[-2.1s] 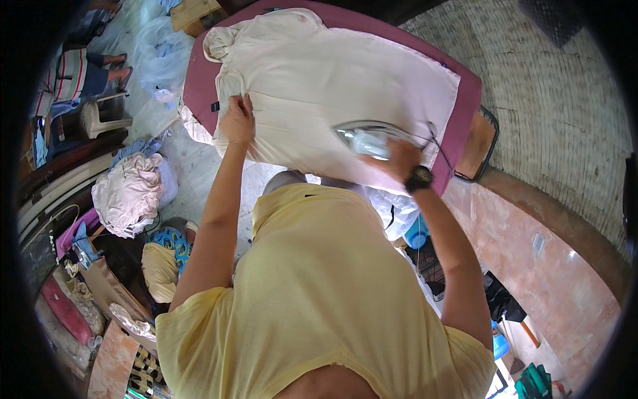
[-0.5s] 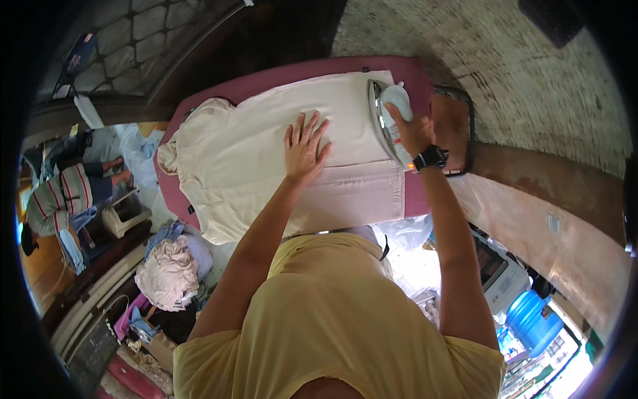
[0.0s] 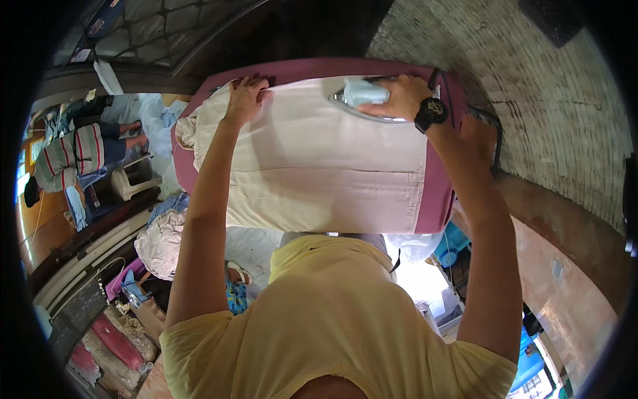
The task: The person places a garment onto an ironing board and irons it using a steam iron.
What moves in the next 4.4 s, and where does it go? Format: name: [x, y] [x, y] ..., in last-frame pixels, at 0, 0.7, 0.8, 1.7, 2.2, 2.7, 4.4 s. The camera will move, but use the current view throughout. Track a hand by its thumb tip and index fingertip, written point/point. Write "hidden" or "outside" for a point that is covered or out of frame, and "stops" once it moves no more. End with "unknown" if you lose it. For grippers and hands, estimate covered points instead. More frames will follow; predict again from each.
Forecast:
white and light blue steam iron: [374, 101] [305, 87] [306, 91] [411, 117] [485, 159] [476, 162] [479, 164]
cream long-sleeved blouse: [309, 155] [308, 154] [308, 154] [327, 155] [334, 157] [304, 151] outside
left hand: [272, 94]/[266, 86] [262, 83]/[262, 80] [260, 81]/[262, 79] [347, 68]/[356, 61] [413, 98]/[425, 90] [412, 214]/[414, 207] [80, 327]/[72, 318]
right hand: [362, 109]/[378, 88] [288, 95]/[310, 77] [284, 99]/[309, 79] [397, 104]/[420, 116] [491, 128]/[491, 152] [484, 130]/[508, 137] unknown

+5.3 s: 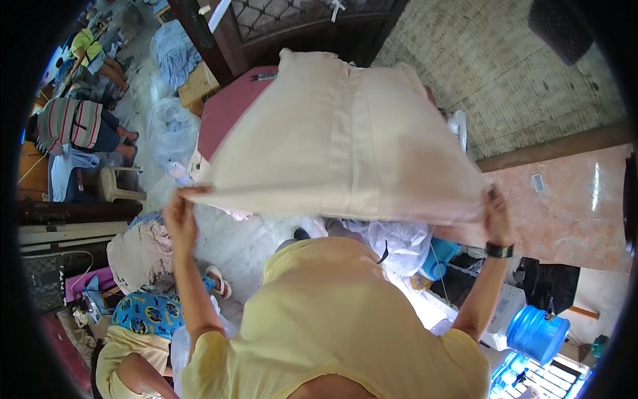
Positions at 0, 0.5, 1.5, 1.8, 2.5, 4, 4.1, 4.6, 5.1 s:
cream long-sleeved blouse: [344, 145] [339, 171] [334, 150] [314, 155] [318, 147] [341, 144] [340, 146] [344, 134] [339, 139]
left hand: [192, 195]/[197, 194] [251, 259]/[256, 254] [286, 100]/[273, 94] [200, 129]/[189, 140] [256, 121]/[250, 119] [266, 107]/[260, 100] [269, 105]/[266, 97] [280, 91]/[272, 83] [395, 156]/[405, 148]
right hand: [483, 190]/[484, 192] [409, 249]/[416, 254] [307, 110]/[313, 99] [307, 110]/[308, 100] [354, 85]/[366, 76] [398, 117]/[403, 109] [386, 113]/[392, 106] [401, 129]/[409, 120] [397, 193]/[404, 192]

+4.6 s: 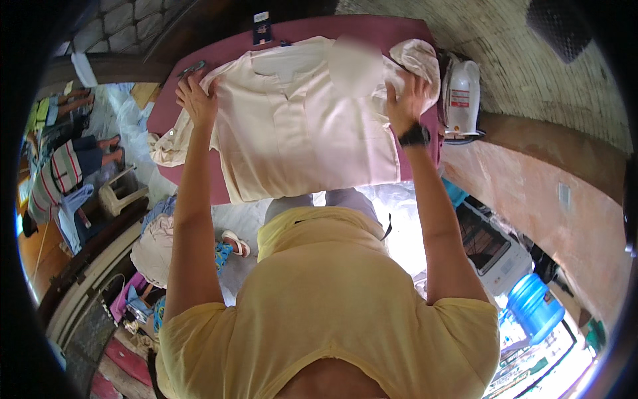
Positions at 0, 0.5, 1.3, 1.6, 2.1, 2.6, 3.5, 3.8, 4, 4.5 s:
cream long-sleeved blouse: [302, 128] [305, 114] [292, 132] [288, 130] [278, 127] [269, 139] [303, 117] [309, 112] stops
left hand: [216, 77]/[203, 73] [383, 122]/[396, 112] [208, 147]/[209, 154] [199, 157]/[193, 158] [257, 196]/[255, 189] [209, 174]/[204, 174] [385, 119]/[395, 119] [389, 116]/[399, 115] [388, 120]/[399, 121] [394, 124]/[399, 121]
right hand: [388, 87]/[399, 75] [390, 164]/[399, 161] [367, 137]/[374, 123] [374, 135]/[378, 119] [225, 135]/[213, 137] [244, 154]/[229, 143] [383, 181]/[390, 177] [386, 184]/[386, 184] [392, 180]/[401, 179] [397, 167]/[404, 170]

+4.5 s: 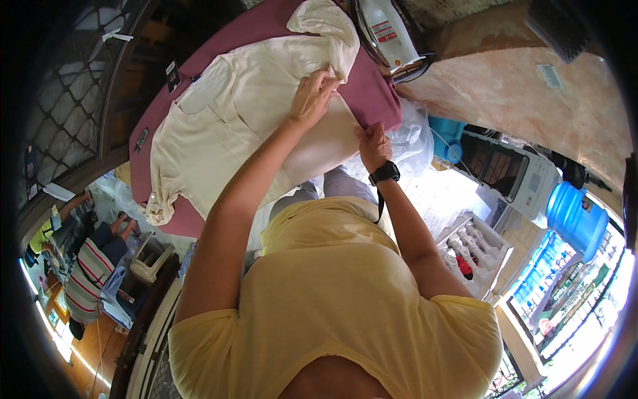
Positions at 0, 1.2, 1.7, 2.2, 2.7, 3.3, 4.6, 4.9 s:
white and light blue steam iron: [386, 32] [341, 154] [328, 115] [301, 110] [275, 89] [287, 78] [251, 57] [253, 54]
cream long-sleeved blouse: [251, 122] [255, 137] [250, 135] [256, 134] [250, 139] stops
left hand: [333, 92]/[335, 86] [329, 82]/[346, 80] [272, 32]/[274, 27] [274, 42]/[270, 37] [248, 38]/[250, 36] [226, 48]/[220, 43] [234, 92]/[227, 93] [232, 92]/[228, 97]
right hand: [361, 130]/[370, 130] [329, 157]/[347, 131] [314, 129]/[334, 104] [279, 106]/[299, 95] [250, 84]/[275, 81] [261, 59]/[282, 61] [224, 40]/[256, 37] [224, 38]/[256, 35]

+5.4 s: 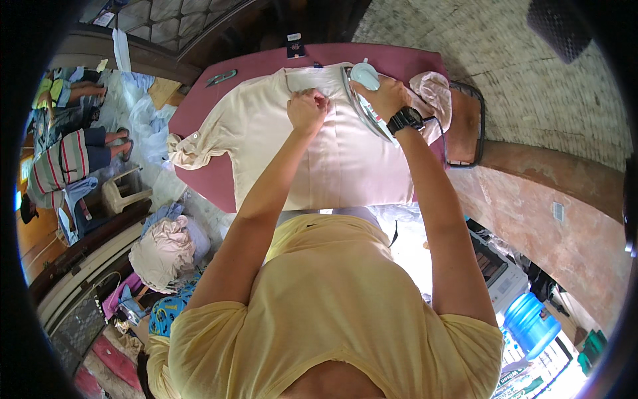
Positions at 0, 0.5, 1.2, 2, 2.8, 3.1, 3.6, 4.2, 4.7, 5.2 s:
white and light blue steam iron: [370, 100] [357, 88] [355, 96] [378, 133] [374, 112] [368, 109] [365, 109] [370, 92] [362, 84] [355, 84]
left hand: [326, 99]/[322, 100] [324, 101]/[318, 103] [326, 101]/[321, 103] [322, 95]/[318, 96] [346, 64]/[344, 63] [333, 54]/[338, 49] [335, 69]/[341, 61] [321, 83]/[338, 68] [293, 79]/[296, 73] [312, 94]/[311, 91]
right hand: [351, 85]/[374, 84] [342, 75]/[367, 75] [338, 87]/[363, 84] [365, 114]/[382, 119] [365, 88]/[379, 97] [356, 88]/[376, 98] [354, 89]/[373, 95] [351, 76]/[376, 80] [342, 65]/[365, 66] [331, 67]/[352, 63]

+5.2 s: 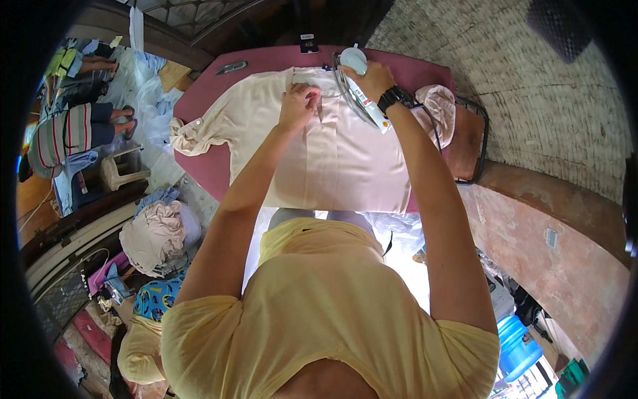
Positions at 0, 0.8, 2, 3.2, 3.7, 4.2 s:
white and light blue steam iron: [362, 89] [379, 93] [356, 105] [314, 104] [319, 110] [313, 118]
cream long-sleeved blouse: [319, 148] [326, 147] [314, 148] [303, 146] [302, 144] [298, 144]
left hand: [319, 95]/[319, 91] [328, 100]/[323, 97] [277, 72]/[277, 62] [271, 74]/[269, 67] [287, 76]/[287, 68] [293, 76]/[290, 67]
right hand: [341, 70]/[362, 69] [370, 101]/[376, 77] [335, 104]/[355, 93] [291, 90]/[321, 93] [297, 101]/[327, 102] [299, 114]/[325, 109]

